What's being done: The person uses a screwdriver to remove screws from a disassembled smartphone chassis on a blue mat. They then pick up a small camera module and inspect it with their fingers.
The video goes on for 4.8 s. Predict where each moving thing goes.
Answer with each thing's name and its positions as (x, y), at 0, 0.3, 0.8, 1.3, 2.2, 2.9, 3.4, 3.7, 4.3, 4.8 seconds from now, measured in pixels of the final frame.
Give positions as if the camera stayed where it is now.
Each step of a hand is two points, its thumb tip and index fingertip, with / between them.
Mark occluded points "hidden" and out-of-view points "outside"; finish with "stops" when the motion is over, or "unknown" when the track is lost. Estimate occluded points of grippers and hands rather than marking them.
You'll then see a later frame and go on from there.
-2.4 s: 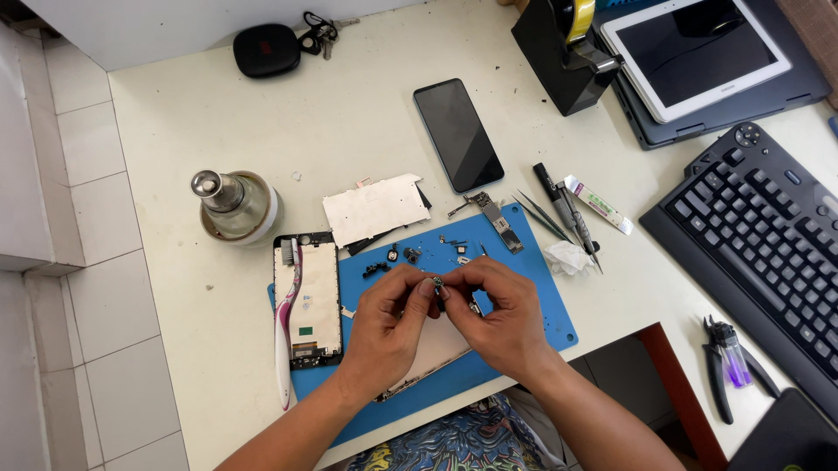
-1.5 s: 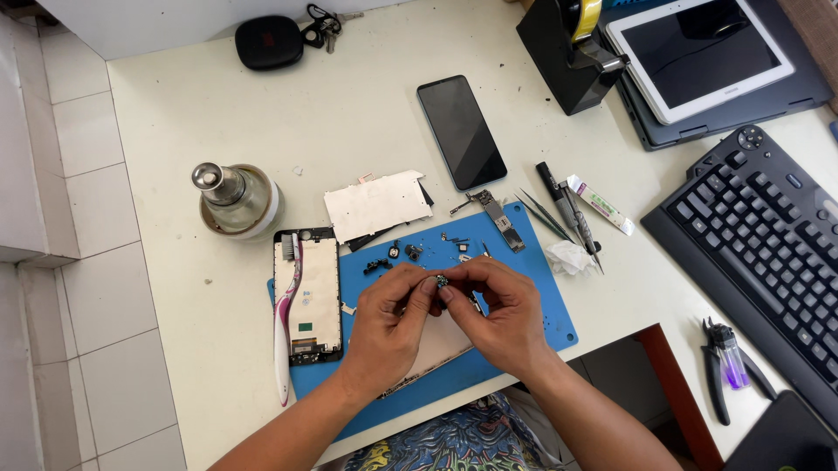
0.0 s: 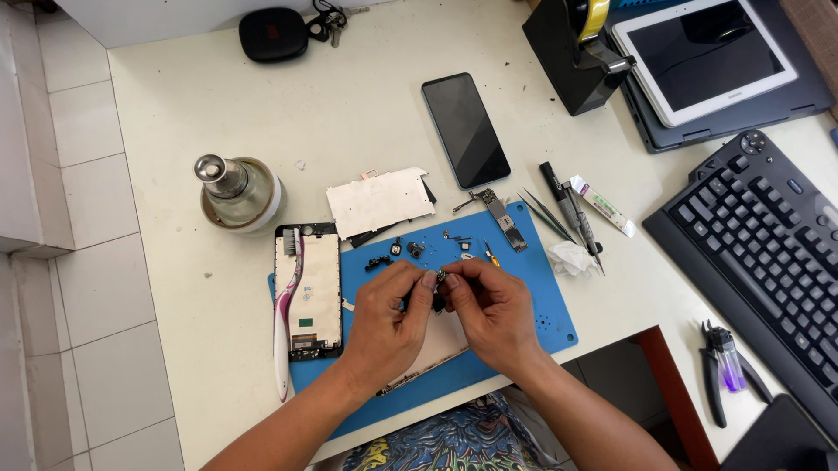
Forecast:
left hand: (429, 268)/(442, 295) (427, 269)/(442, 294) (435, 277)/(445, 276) (433, 275)/(447, 275) (436, 282)/(450, 274) (437, 283)/(450, 277) (434, 269)/(446, 280) (430, 268)/(441, 284) (432, 266)/(446, 270) (428, 265)/(443, 264)
right hand: (451, 275)/(442, 273) (455, 273)/(444, 273) (456, 277)/(453, 267) (451, 283)/(452, 271) (442, 291)/(448, 278) (454, 278)/(450, 275) (453, 271)/(442, 273) (455, 269)/(442, 275) (457, 266)/(441, 266) (444, 279)/(437, 264)

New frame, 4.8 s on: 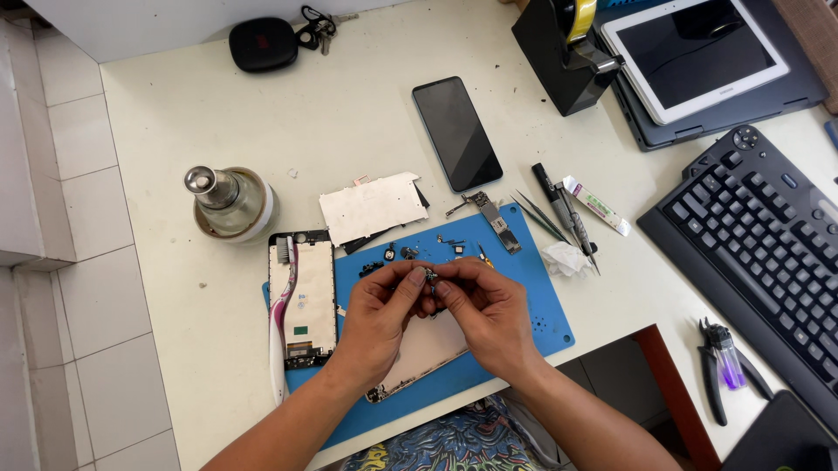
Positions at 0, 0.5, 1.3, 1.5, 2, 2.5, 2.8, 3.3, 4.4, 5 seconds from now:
small camera module with flex cable: (431, 277) (431, 278) (433, 277) (436, 279) (433, 276) (438, 278) (441, 279) (444, 282) stops
left hand: (422, 269)/(438, 267) (423, 271)/(441, 272) (426, 276)/(439, 273) (427, 281)/(440, 274) (424, 281)/(437, 269) (432, 287)/(443, 267) (434, 289)/(442, 272) (435, 288)/(446, 278) (437, 291)/(448, 278) (434, 291)/(447, 285)
right hand: (438, 283)/(431, 269) (444, 285)/(442, 274) (472, 264)/(471, 262) (472, 263)/(468, 260) (485, 261)/(478, 260) (444, 290)/(442, 276) (451, 287)/(446, 279) (450, 284)/(446, 284) stops

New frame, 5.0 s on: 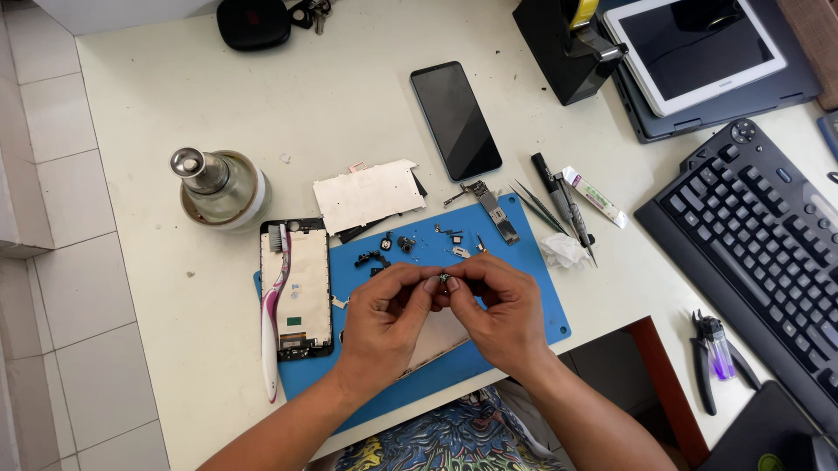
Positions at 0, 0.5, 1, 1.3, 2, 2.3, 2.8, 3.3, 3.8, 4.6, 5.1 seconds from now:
left hand: (434, 284)/(446, 278) (434, 283)/(448, 276) (436, 285)/(450, 277) (441, 287)/(450, 281) (437, 286)/(446, 281) (430, 282)/(438, 272) (435, 288)/(438, 273) (437, 289)/(440, 274) (431, 278)/(438, 268) (404, 259)/(411, 248) (405, 259)/(411, 251)
right hand: (450, 283)/(443, 279) (449, 283)/(444, 281) (452, 282)/(446, 280) (448, 284)/(445, 285) (449, 283)/(445, 279) (454, 282)/(454, 286) (444, 282)/(440, 276) (444, 279)/(441, 282) (452, 276)/(444, 279) (437, 267)/(449, 273) (435, 261)/(453, 269)

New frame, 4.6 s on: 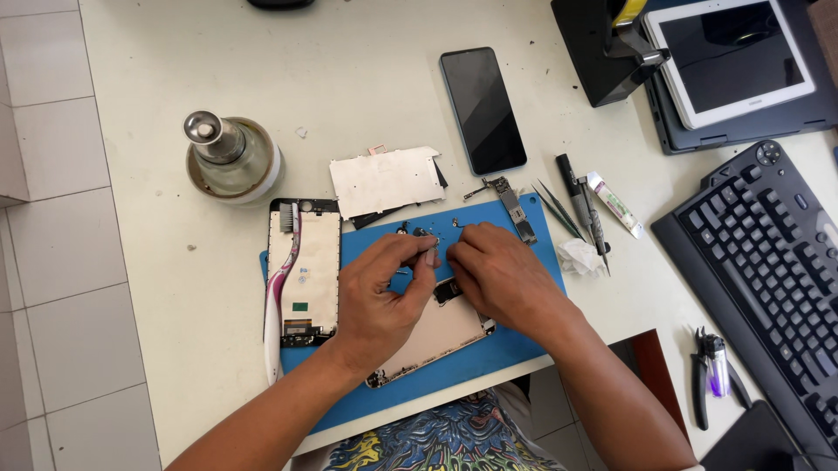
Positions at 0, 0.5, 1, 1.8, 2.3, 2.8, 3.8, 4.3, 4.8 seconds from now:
small camera module with flex cable: hidden hidden hidden (471, 197) (453, 182) stops
gold precision screwdriver: (509, 249) (509, 249) (509, 249) (509, 249) (509, 249) (526, 277) (496, 277) (514, 285) (501, 294)
left hand: (427, 254)/(435, 244) (427, 254)/(434, 246) (425, 251)/(432, 242) (428, 255)/(438, 238) (413, 246)/(425, 231) (420, 283)/(431, 266) (420, 280)/(428, 265) (431, 257)/(443, 247) (431, 257)/(440, 250)
right hand: (452, 263)/(463, 270) (451, 256)/(467, 266) (456, 254)/(465, 262) (476, 182)/(467, 174) (499, 285)/(511, 268) (511, 280)/(511, 271) (486, 279)/(479, 274) (498, 284)/(490, 273) (480, 293)/(479, 280)

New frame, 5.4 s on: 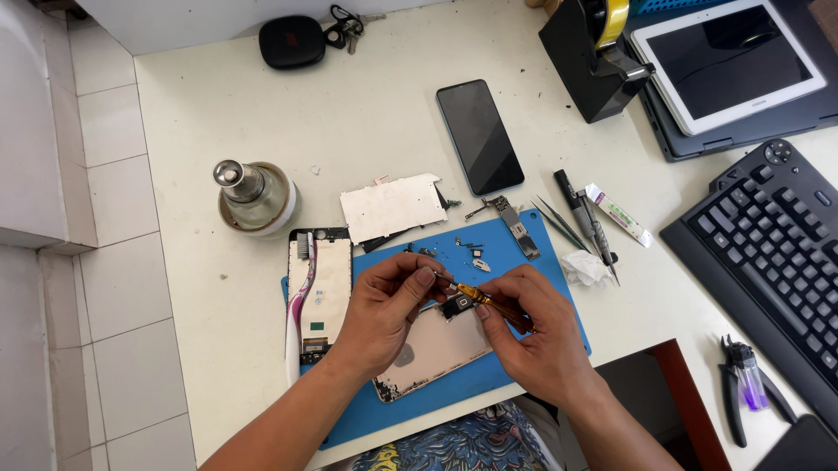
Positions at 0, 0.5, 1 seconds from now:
left hand: (430, 272)/(441, 272) (430, 274)/(441, 272) (447, 287)/(457, 272)

